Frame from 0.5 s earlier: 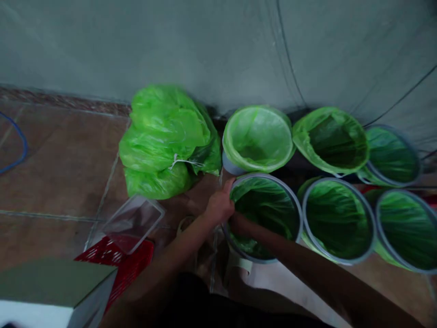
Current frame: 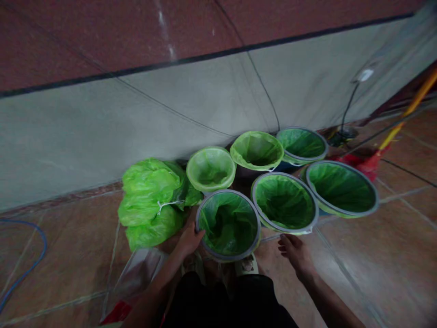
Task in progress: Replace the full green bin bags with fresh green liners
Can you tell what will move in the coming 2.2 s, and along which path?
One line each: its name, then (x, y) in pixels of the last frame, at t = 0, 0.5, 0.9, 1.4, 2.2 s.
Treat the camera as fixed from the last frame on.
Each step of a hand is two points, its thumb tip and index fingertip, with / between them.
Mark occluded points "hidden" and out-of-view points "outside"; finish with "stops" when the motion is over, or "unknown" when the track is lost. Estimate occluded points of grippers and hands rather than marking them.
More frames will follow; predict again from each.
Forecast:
right hand: (281, 234)/(279, 238) (344, 201)/(347, 196) (322, 204)/(323, 201) (326, 204)/(325, 204) (290, 175)/(286, 174)

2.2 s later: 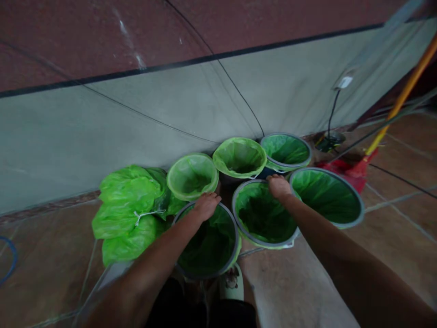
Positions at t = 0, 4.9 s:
left hand: (213, 204)/(219, 202) (176, 236)/(177, 235)
right hand: (272, 183)/(268, 182) (288, 163)/(291, 160)

